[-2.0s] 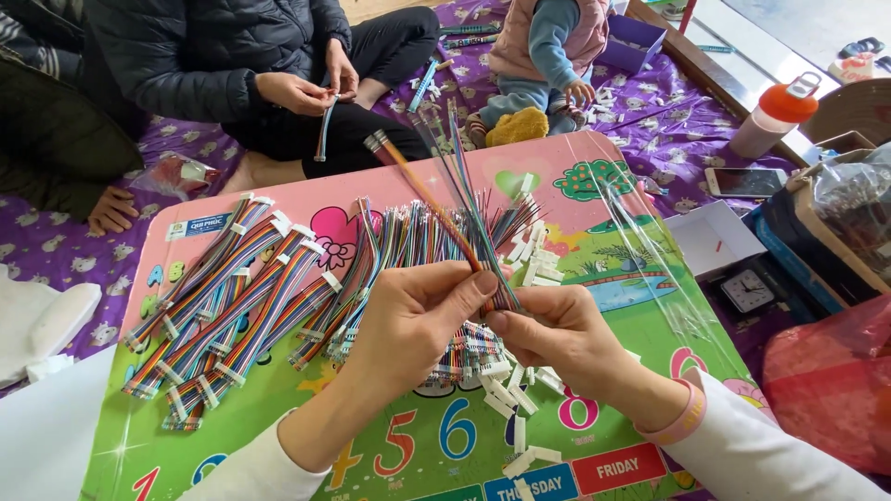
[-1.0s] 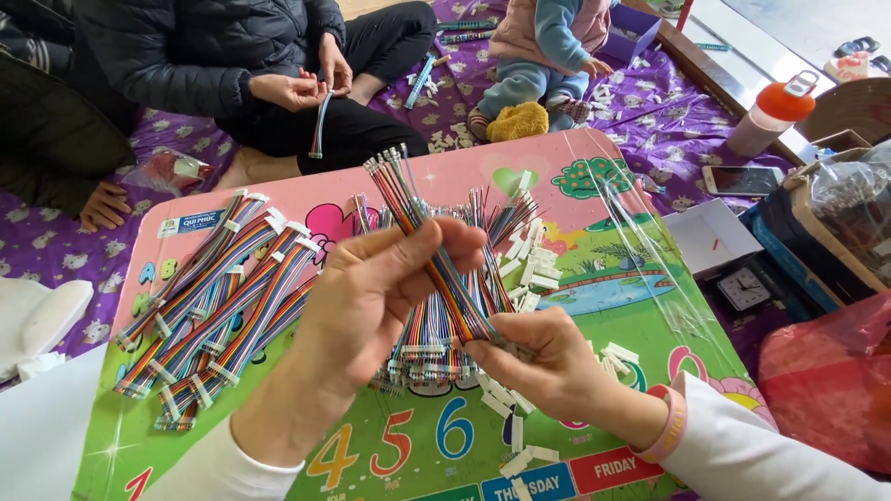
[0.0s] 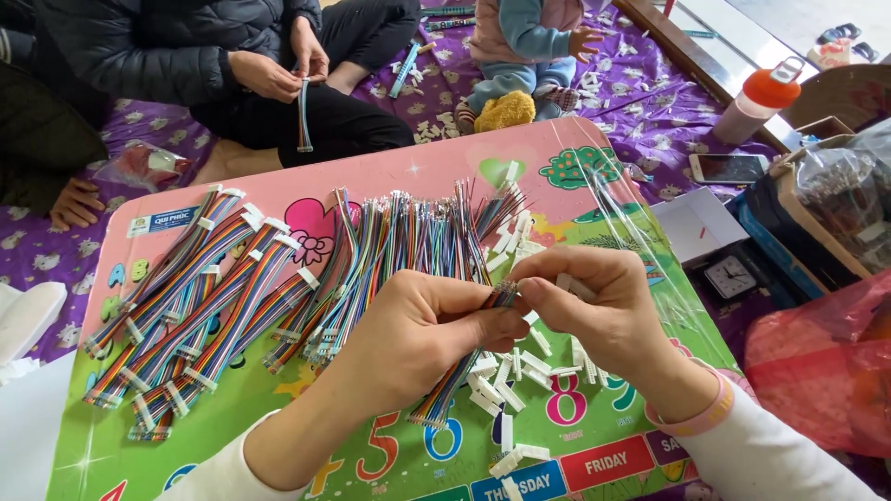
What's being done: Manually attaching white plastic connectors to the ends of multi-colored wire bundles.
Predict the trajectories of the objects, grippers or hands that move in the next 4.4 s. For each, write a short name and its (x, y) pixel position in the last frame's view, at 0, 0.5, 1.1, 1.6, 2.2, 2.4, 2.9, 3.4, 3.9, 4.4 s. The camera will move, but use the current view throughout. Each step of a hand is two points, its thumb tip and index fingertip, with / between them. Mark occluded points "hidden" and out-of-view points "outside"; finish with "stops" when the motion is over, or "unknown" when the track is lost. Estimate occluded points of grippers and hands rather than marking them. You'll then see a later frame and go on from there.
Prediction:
multi-colored wire bundle: (465, 356) (468, 356) (468, 359) (474, 362) (472, 368) (475, 365) (473, 368) (475, 370) (477, 374) (482, 379)
left hand: (511, 325)/(527, 316) (515, 320)/(529, 311) (515, 324)/(531, 316) (516, 328)/(535, 324) (521, 334)/(537, 328) (517, 331)/(531, 326) (517, 327)/(531, 325) (517, 327)/(531, 321) (520, 329)/(536, 330) (521, 333)/(537, 333)
right hand: (532, 292)/(519, 278) (525, 300)/(525, 287) (522, 300)/(514, 285) (525, 303)/(514, 291) (521, 314)/(519, 304) (530, 298)/(506, 277) (521, 297)/(508, 287) (531, 285)/(503, 293) (514, 301)/(504, 293) (522, 307)/(499, 299)

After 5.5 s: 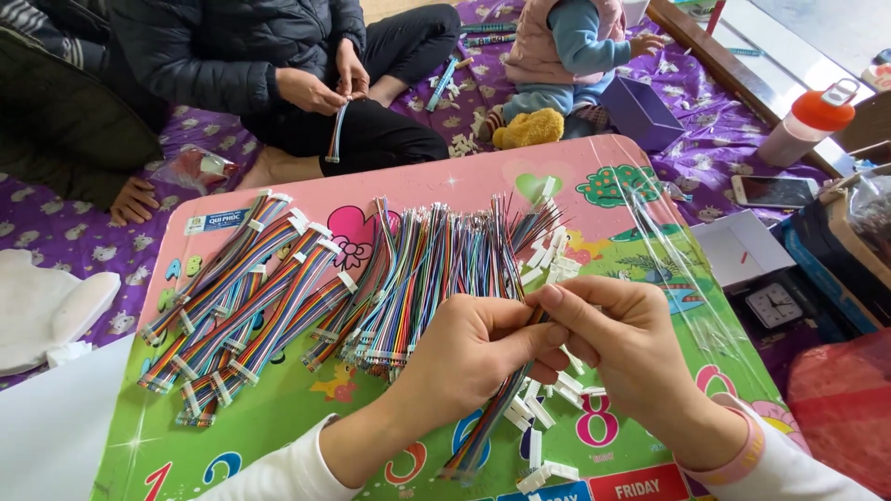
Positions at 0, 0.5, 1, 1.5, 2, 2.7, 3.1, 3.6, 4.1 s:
multi-colored wire bundle: (505, 390) (488, 375) (479, 358) (468, 359) (461, 352) (445, 382) (441, 377) (431, 371) (427, 371)
white plastic connector: hidden hidden hidden hidden hidden (546, 345) (527, 329) stops
left hand: (556, 335)/(566, 345) (547, 321)/(555, 333) (537, 321)/(548, 326) (527, 318)/(538, 330) (519, 310)/(529, 320) (520, 377)/(523, 389) (513, 372)/(516, 384) (502, 361)/(500, 378) (498, 360)/(500, 374)
right hand: (556, 299)/(535, 302) (558, 287)/(540, 296) (565, 288)/(544, 308) (591, 288)/(521, 260) (585, 303)/(539, 275) (546, 338)/(523, 328) (545, 335)/(518, 316) stops

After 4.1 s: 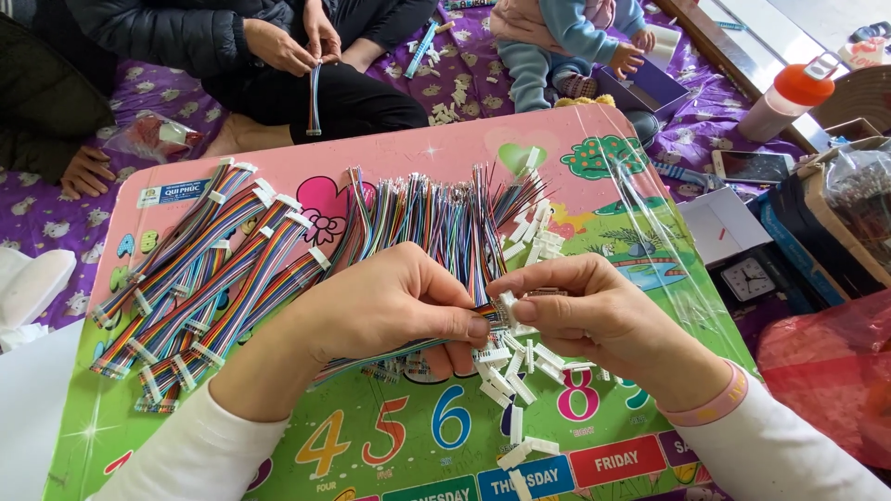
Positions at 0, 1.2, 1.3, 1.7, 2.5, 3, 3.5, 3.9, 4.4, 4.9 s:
multi-colored wire bundle: (404, 349) (402, 345) (404, 343) (401, 342) (403, 340) (402, 340) (404, 322) (405, 318) (410, 310) (413, 306)
white plastic connector: (508, 306) (507, 307) (508, 300) (505, 304) (503, 305) (500, 303) (495, 298) (502, 291) (504, 286) (509, 284)
left hand: (477, 336)/(479, 351) (473, 332)/(472, 348) (474, 329)/(468, 350) (475, 328)/(472, 349) (474, 325)/(469, 345) (474, 327)/(471, 342) (475, 317)/(468, 348) (465, 308)/(453, 335) (469, 290)/(461, 312) (474, 281)/(462, 301)
right hand: (527, 310)/(500, 291) (527, 309)/(496, 287) (528, 300)/(500, 281) (528, 307)/(499, 285) (522, 306)/(496, 283) (520, 304)/(498, 285) (504, 306)/(497, 290) (514, 299)/(501, 278) (516, 292)/(501, 275) (521, 288)/(509, 269)

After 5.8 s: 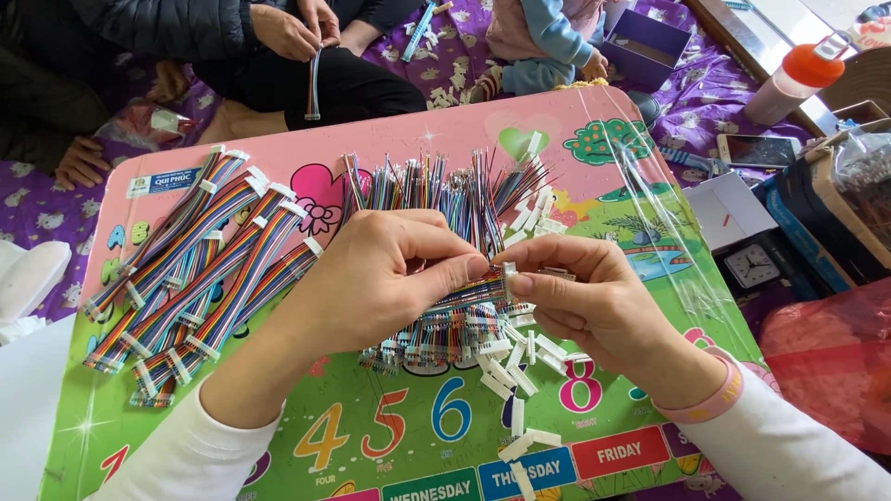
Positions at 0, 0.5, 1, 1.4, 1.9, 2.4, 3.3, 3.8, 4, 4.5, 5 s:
multi-colored wire bundle: (412, 303) (409, 300) (393, 293) (392, 290) (387, 295) (392, 281) (400, 276) (402, 270) (399, 273) (401, 265) (414, 273)
white plastic connector: (508, 281) (509, 282) (502, 282) (500, 283) (495, 296) (497, 282) (503, 274) stops
handful of white plastic connectors: (555, 273) (558, 274) (548, 279) (547, 283) (544, 293) (547, 280) stops
left hand: (475, 272)/(479, 280) (481, 285)/(481, 295) (476, 291)/(442, 315) (466, 295)/(443, 318) (473, 304)/(455, 337) (472, 274)/(465, 289) (465, 259)/(458, 271) (472, 259)/(465, 273) (481, 277)/(468, 283) (476, 270)/(474, 278) (482, 277)/(482, 293)
right hand: (524, 284)/(504, 264) (525, 286)/(507, 262) (514, 288)/(505, 272) (509, 291)/(497, 275) (502, 305)/(491, 289) (504, 291)/(495, 271) (513, 279)/(504, 264) (512, 279)/(506, 263) (512, 282)/(503, 264) (508, 284)/(502, 268) (515, 282)/(503, 265)

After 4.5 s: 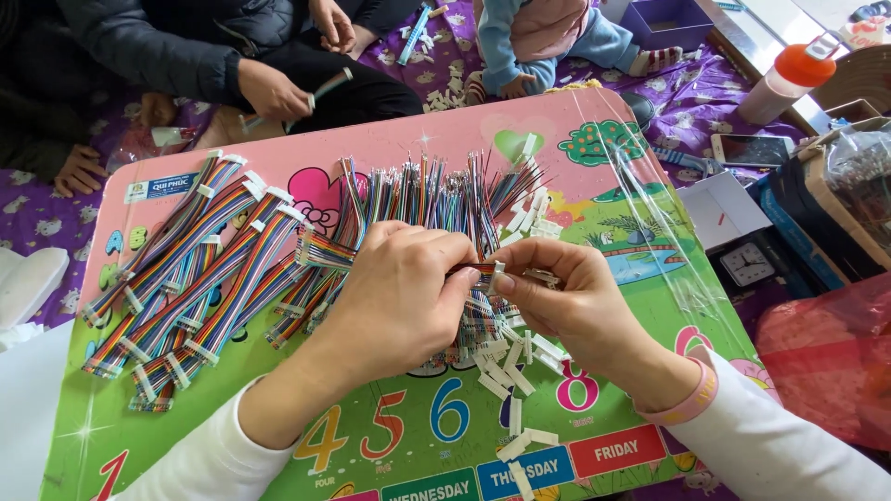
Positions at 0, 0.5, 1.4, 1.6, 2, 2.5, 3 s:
multi-colored wire bundle: (397, 267) (410, 275) (401, 281) (402, 273) (404, 274) (377, 271) (398, 289)
white plastic connector: (496, 277) (501, 274) (496, 274) (495, 274) (501, 272) (464, 259) (492, 278)
left hand: (471, 272)/(469, 280) (477, 278)/(477, 294) (475, 291)/(458, 301) (463, 282)/(459, 284) (478, 281)/(466, 289) (439, 274)/(433, 283) (465, 290)/(466, 302)
right hand: (502, 286)/(497, 270) (509, 283)/(498, 267) (508, 281)/(496, 263) (509, 284)/(493, 263) (511, 285)/(502, 255) (511, 276)/(491, 257) (507, 280)/(492, 303)

